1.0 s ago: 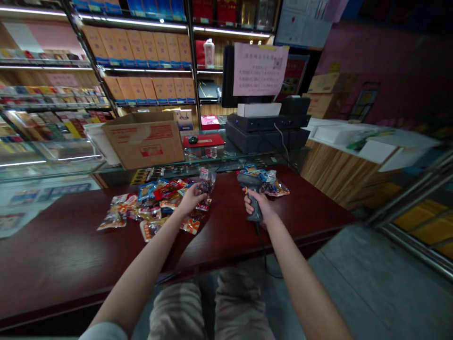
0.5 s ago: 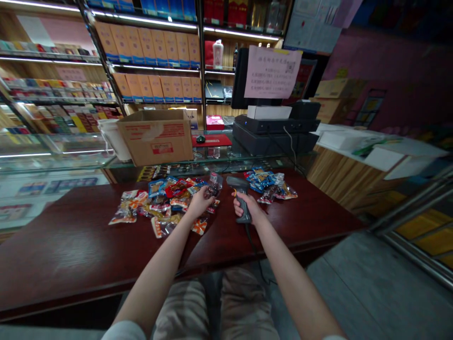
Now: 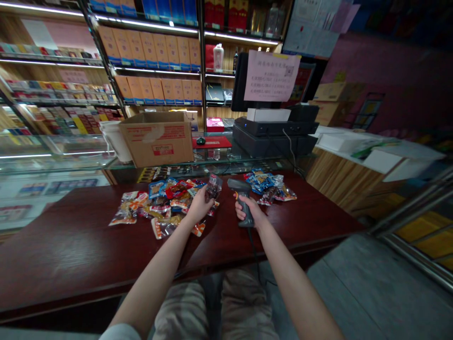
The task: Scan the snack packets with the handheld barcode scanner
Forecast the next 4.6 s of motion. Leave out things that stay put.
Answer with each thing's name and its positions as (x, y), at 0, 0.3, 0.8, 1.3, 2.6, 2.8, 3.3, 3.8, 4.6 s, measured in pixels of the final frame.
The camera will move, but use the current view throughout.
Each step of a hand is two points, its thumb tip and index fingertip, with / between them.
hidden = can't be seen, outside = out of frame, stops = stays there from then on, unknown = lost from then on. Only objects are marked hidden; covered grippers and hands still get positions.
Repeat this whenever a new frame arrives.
grey handheld barcode scanner: (243, 198) (274, 194) (290, 198) (292, 199) (270, 204) (270, 203) (272, 204) (273, 204) (296, 199)
blue snack packet: hidden hidden hidden (261, 181) (235, 183) (239, 186) (243, 188) hidden hidden
left hand: (212, 199)/(209, 185) (191, 198)/(187, 181) (221, 201)/(219, 192) (257, 190)/(254, 181) (232, 187)/(231, 181) (236, 191)/(233, 185) (239, 193)/(237, 187) (219, 193)/(219, 189) (212, 199)/(200, 190)
right hand: (239, 196)/(236, 196) (268, 191)/(267, 193) (284, 194)/(285, 199) (287, 194)/(286, 198) (265, 201)/(260, 200) (265, 201)/(260, 201) (266, 202)/(262, 203) (268, 200)/(264, 200) (290, 196)/(292, 202)

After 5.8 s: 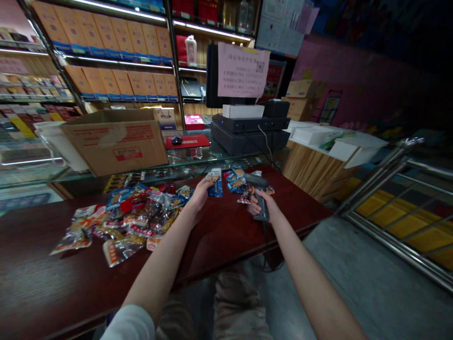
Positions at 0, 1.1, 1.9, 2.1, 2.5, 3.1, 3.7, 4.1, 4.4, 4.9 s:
grey handheld barcode scanner: (260, 194) (238, 200) (268, 191) (272, 194) (270, 195) (270, 195) (235, 201) (233, 204) (235, 206) (264, 189)
blue snack packet: (214, 183) (212, 193) hidden hidden hidden hidden hidden hidden hidden hidden
blue snack packet: hidden hidden hidden hidden (233, 179) (229, 180) (205, 190) (209, 192) (207, 193) (191, 198)
left hand: (214, 182)/(214, 179) (213, 186)/(217, 190) (206, 195)/(199, 185) (205, 199)/(195, 193) (226, 189)/(221, 184) (230, 187)/(224, 179) (207, 196)/(206, 191) (210, 199)/(210, 193) (207, 200)/(206, 188) (190, 195)/(190, 186)
right hand: (254, 191)/(251, 192) (234, 199)/(231, 199) (264, 189)/(262, 191) (267, 190)/(267, 195) (267, 191)/(267, 195) (266, 191)/(266, 195) (232, 199)/(228, 200) (228, 200)/(225, 205) (230, 201)/(226, 203) (258, 184)/(257, 187)

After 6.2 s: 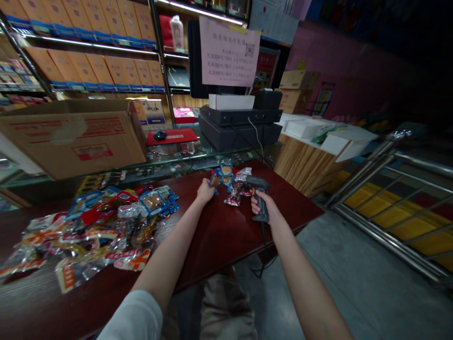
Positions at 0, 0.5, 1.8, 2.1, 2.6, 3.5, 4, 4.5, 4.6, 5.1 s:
grey handheld barcode scanner: (260, 195) (248, 196) (254, 190) (261, 193) (265, 192) (257, 193) (235, 201) (235, 203) (235, 203) (239, 201)
blue snack packet: (214, 180) (185, 188) (163, 196) (163, 196) (163, 196) hidden hidden hidden hidden hidden
clear packet of dark snack: (235, 196) (235, 196) (235, 196) (235, 196) (235, 196) (205, 190) (202, 186) (209, 190) (208, 191) (172, 194)
left hand: (216, 189)/(212, 183) (191, 199)/(183, 172) (168, 203)/(162, 186) (184, 204)/(177, 198) (217, 192)/(210, 186) (201, 191)/(208, 186) (201, 201)/(196, 185) (204, 204)/(204, 190) (204, 204)/(204, 190) (181, 200)/(184, 188)
right hand: (253, 191)/(253, 193) (241, 193)/(239, 194) (247, 189)/(247, 190) (255, 189)/(258, 194) (260, 188)/(262, 192) (250, 188)/(253, 195) (230, 198)/(227, 198) (228, 201)/(227, 203) (228, 201)/(227, 202) (233, 197)/(231, 198)

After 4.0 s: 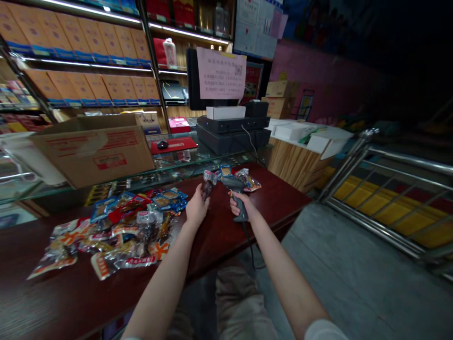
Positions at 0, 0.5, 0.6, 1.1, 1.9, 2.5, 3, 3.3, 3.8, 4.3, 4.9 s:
grey handheld barcode scanner: (238, 195) (238, 196) (238, 196) (241, 195) (265, 188) (265, 188) (246, 195) (239, 198) (240, 199) (246, 194) (244, 194)
clear packet of dark snack: (207, 185) (214, 188) (214, 189) (182, 194) hidden hidden hidden hidden hidden hidden hidden
blue snack packet: hidden hidden hidden (225, 175) (225, 172) (224, 173) (209, 182) (206, 182) (207, 183) (203, 185) (198, 187)
left hand: (208, 199)/(202, 185) (211, 200)/(210, 189) (211, 201)/(210, 189) (191, 199)/(192, 189) (231, 178)/(227, 171) (227, 180)/(225, 175) (212, 189)/(209, 180) (208, 190)/(207, 181) (208, 192)/(208, 181) (198, 189)/(193, 187) (202, 190)/(200, 185)
right hand: (234, 192)/(231, 194) (232, 195)/(231, 197) (232, 195)/(231, 197) (236, 192)/(234, 193) (262, 183)/(264, 189) (261, 184)/(261, 189) (242, 192)/(239, 194) (234, 197)/(230, 199) (235, 197)/(232, 199) (241, 191)/(239, 193) (239, 192)/(237, 193)

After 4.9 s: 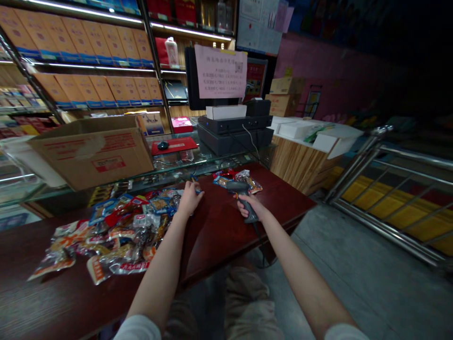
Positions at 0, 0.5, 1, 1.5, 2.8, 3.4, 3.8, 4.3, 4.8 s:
grey handheld barcode scanner: (243, 197) (264, 189) (264, 189) (263, 190) (248, 195) (265, 189) (264, 189) stops
blue snack packet: (196, 189) (187, 194) (186, 198) (186, 198) hidden hidden hidden hidden hidden
blue snack packet: (222, 181) (222, 181) (225, 182) (219, 182) (198, 187) (184, 194) (185, 199) stops
red snack packet: (226, 174) (226, 174) (226, 174) (226, 174) (226, 174) (226, 174) (226, 174) (227, 176) (213, 185)
left hand: (200, 192)/(199, 187) (199, 199)/(195, 195) (222, 185)/(213, 182) (222, 183)/(214, 179) (199, 190)/(190, 178) (198, 197)/(192, 196) (222, 177)/(219, 174) (226, 181)/(222, 176) (217, 192)/(214, 181)
right hand: (238, 196)/(236, 196) (258, 185)/(259, 189) (259, 186)/(258, 190) (258, 186)/(259, 191) (243, 193)/(244, 196) (259, 184)/(263, 189) (258, 185)/(262, 192) (259, 183)/(260, 191) (255, 184)/(256, 190)

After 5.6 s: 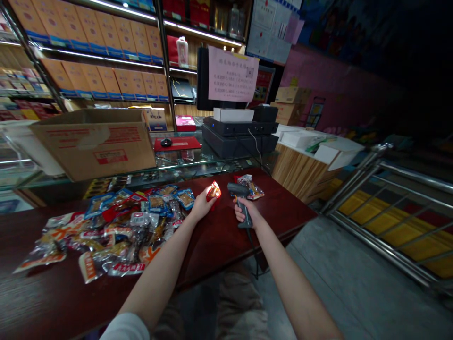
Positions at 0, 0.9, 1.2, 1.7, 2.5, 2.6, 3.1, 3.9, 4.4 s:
grey handheld barcode scanner: (241, 201) (265, 192) (274, 196) (272, 193) (272, 193) (272, 193) (271, 194) (241, 196) (245, 196)
red snack packet: (213, 192) hidden hidden (184, 200) stops
clear packet of dark snack: (244, 185) (244, 185) (244, 185) (244, 185) (246, 190) (245, 190) (220, 187) (218, 185) (211, 180)
left hand: (215, 199)/(214, 186) (194, 194)/(192, 181) (203, 200)/(194, 196) (239, 187)/(232, 186) (243, 197)/(238, 193) (241, 198)/(238, 195) (220, 192)/(216, 189) (207, 195)/(212, 190) (204, 191)/(206, 184)
right hand: (236, 198)/(234, 202) (260, 188)/(261, 192) (268, 190)/(269, 194) (269, 188)/(268, 193) (269, 187)/(269, 193) (269, 187)/(270, 194) (268, 189)/(270, 194) (236, 194)/(236, 198) (240, 193)/(244, 202)

